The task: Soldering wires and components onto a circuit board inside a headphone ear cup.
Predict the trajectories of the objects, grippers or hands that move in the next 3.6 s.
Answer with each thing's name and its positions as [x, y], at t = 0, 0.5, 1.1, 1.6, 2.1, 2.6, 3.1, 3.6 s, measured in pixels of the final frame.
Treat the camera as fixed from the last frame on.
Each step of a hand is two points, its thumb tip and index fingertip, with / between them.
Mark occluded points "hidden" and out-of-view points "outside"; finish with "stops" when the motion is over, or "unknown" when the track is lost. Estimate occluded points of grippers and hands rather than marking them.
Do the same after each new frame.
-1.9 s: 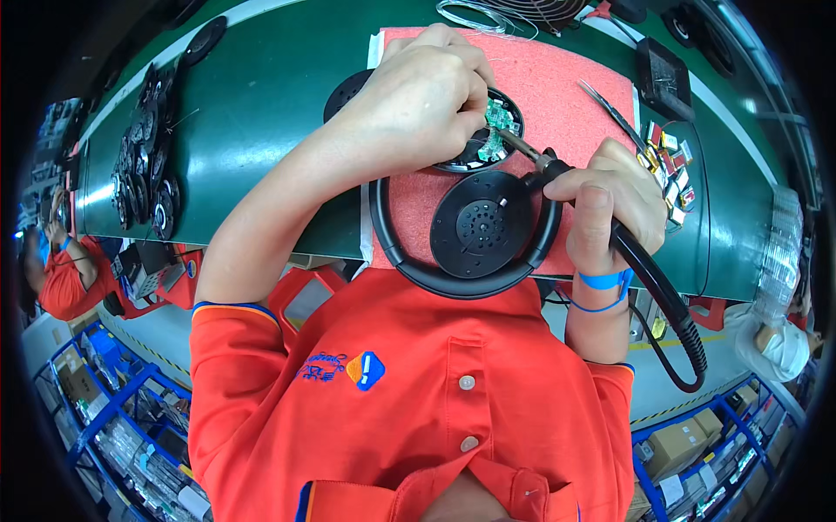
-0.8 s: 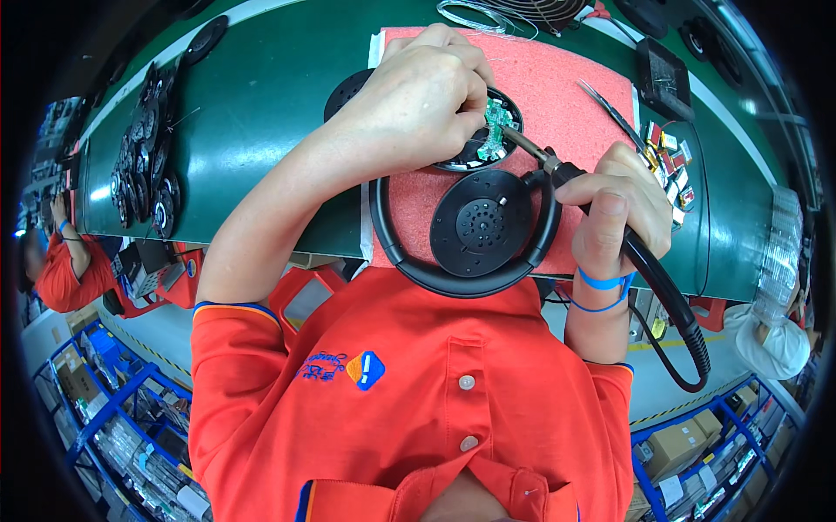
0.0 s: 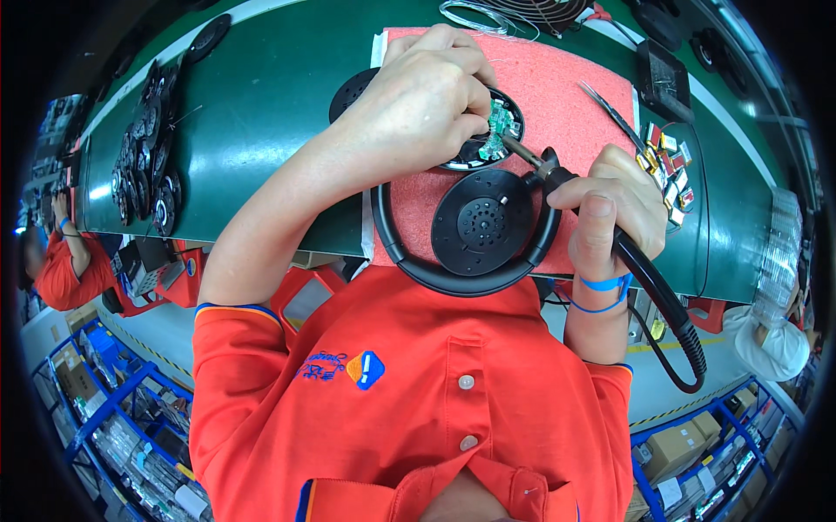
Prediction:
black soldering iron: [592, 210] [586, 206] [710, 240] [683, 243] [667, 230] [642, 146] [601, 122] [558, 153]
small silver battery with yellow tape: hidden hidden hidden hidden [652, 196] [567, 124] [467, 117] [447, 154]
left hand: [475, 121]/[471, 114] [472, 117]/[471, 108] [469, 113]/[467, 110] [461, 91]/[459, 85] [471, 110]/[474, 99] [551, 158]/[581, 112] [495, 128]/[494, 114] [486, 150]/[485, 146]
right hand: [576, 182]/[566, 199] [566, 178]/[559, 195] [703, 233]/[703, 218] [664, 227]/[675, 223] [652, 216]/[662, 209] [585, 137]/[613, 125] [538, 119]/[569, 94] [511, 169]/[522, 142]

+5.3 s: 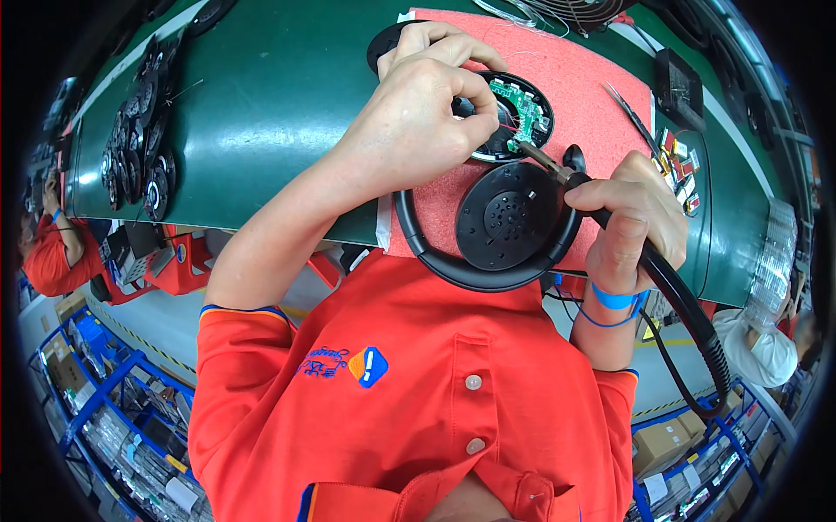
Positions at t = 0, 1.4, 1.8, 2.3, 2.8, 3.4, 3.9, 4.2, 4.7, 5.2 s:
black soldering iron: [611, 219] [613, 220] [611, 220] [680, 221] [749, 129] [741, 117] [792, 211] [776, 291] [779, 289] [658, 203]
black headphones with open ear cup: [498, 201] [498, 201] [498, 201] [498, 201] [498, 201] [487, 192] [751, 118] [762, 126] hidden hidden
black headphones with open ear cup: hidden hidden hidden hidden [750, 94] [746, 96] [797, 177] [786, 246] [714, 177] [518, 193]
round black speaker plate: [391, 47] [391, 47] [391, 47] [391, 47] [391, 47] [401, 54] [727, 46] hidden hidden hidden
small silver battery with yellow tape: hidden [466, 119] [465, 122] [455, 125] [414, 145] [420, 105] [751, 77] hidden hidden hidden
right hand: [600, 202]/[584, 197] [604, 200]/[586, 198] [602, 190]/[585, 196] [693, 235]/[673, 187] [747, 121]/[756, 119] [742, 119]/[743, 107] [787, 194]/[796, 199] [770, 272]/[778, 282] [744, 244]/[771, 274] [617, 196]/[641, 205]

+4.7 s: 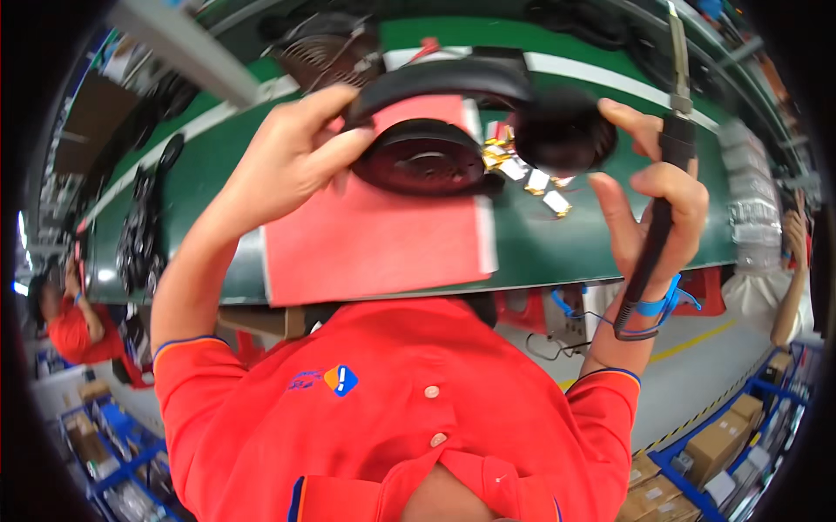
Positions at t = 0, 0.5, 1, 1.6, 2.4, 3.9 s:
black soldering iron: [670, 183] [460, 195] [427, 172] [413, 176] [409, 150] [393, 151]
black headphones with open ear cup: [457, 133] [331, 244] stops
round black speaker plate: hidden hidden hidden [164, 208] [301, 248] hidden
left hand: [369, 136]/[370, 132] [282, 200]/[280, 198] [296, 176]/[299, 162] [199, 190]/[202, 189] [348, 183]/[354, 186] [340, 163]/[345, 158]
right hand: [584, 170]/[631, 172] [435, 210]/[435, 206] [414, 181]/[402, 175] [401, 183]/[391, 180] [371, 174]/[376, 149] [356, 169]/[362, 144]

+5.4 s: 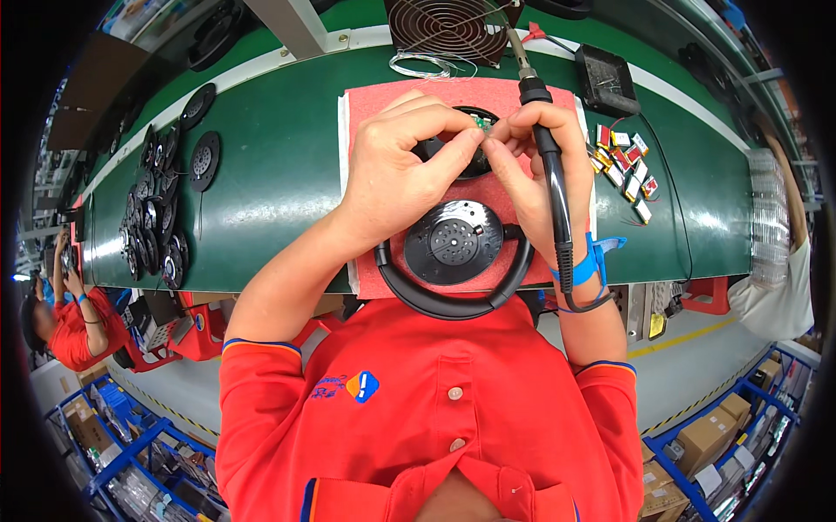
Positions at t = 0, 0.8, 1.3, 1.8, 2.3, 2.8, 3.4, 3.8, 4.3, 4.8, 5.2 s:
black soldering iron: [545, 138] [591, 162] [575, 195] stops
right hand: [486, 148]/[511, 119] [585, 164]/[571, 140] [571, 171]/[552, 178] [557, 166]/[544, 174] [564, 167]/[549, 177] [561, 167]/[548, 179] [565, 170]/[549, 180] [571, 171]/[553, 180] [563, 170]/[546, 179] stops

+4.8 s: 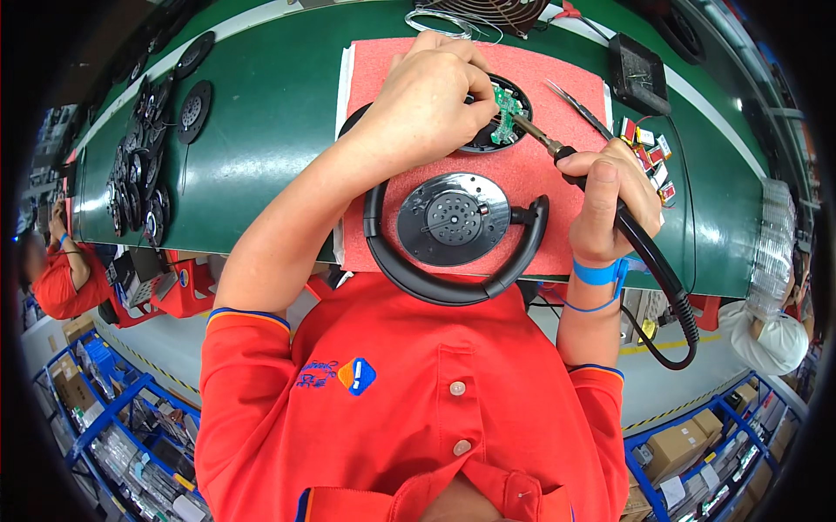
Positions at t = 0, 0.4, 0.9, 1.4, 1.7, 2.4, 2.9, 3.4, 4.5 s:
black soldering iron: [597, 192] [593, 192] [590, 191] [607, 196] [604, 200] [589, 195] [610, 205] [663, 235] [544, 164]
small silver battery with yellow tape: hidden hidden hidden hidden hidden hidden hidden [648, 213] [459, 150]
left hand: [485, 105]/[484, 99] [484, 107]/[487, 98] [482, 106]/[483, 98] [483, 104]/[479, 100] [491, 107]/[494, 103] [488, 109]/[487, 102] [492, 112]/[494, 106] [473, 114]/[471, 110] [463, 167]/[463, 141]
right hand: [597, 157]/[574, 163] [592, 157]/[568, 163] [587, 155]/[565, 163] [612, 165]/[585, 168] [607, 165]/[580, 171] [583, 161]/[564, 167] [617, 175]/[591, 176] [644, 226]/[661, 218] [498, 165]/[507, 153]

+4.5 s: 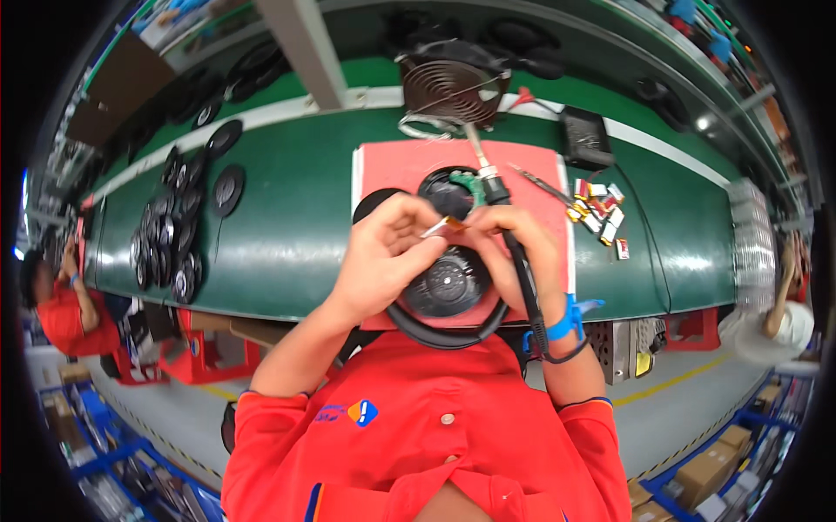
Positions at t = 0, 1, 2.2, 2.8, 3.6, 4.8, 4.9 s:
black soldering iron: [506, 228] [526, 204] [569, 227] [541, 243] stops
left hand: [445, 239]/[443, 220] [462, 214]/[462, 216] [452, 202]/[450, 199] [453, 200]/[449, 198] unknown
right hand: [472, 235]/[476, 225] [486, 220]/[499, 199] [576, 247]/[555, 200] [537, 219]/[519, 227] stops

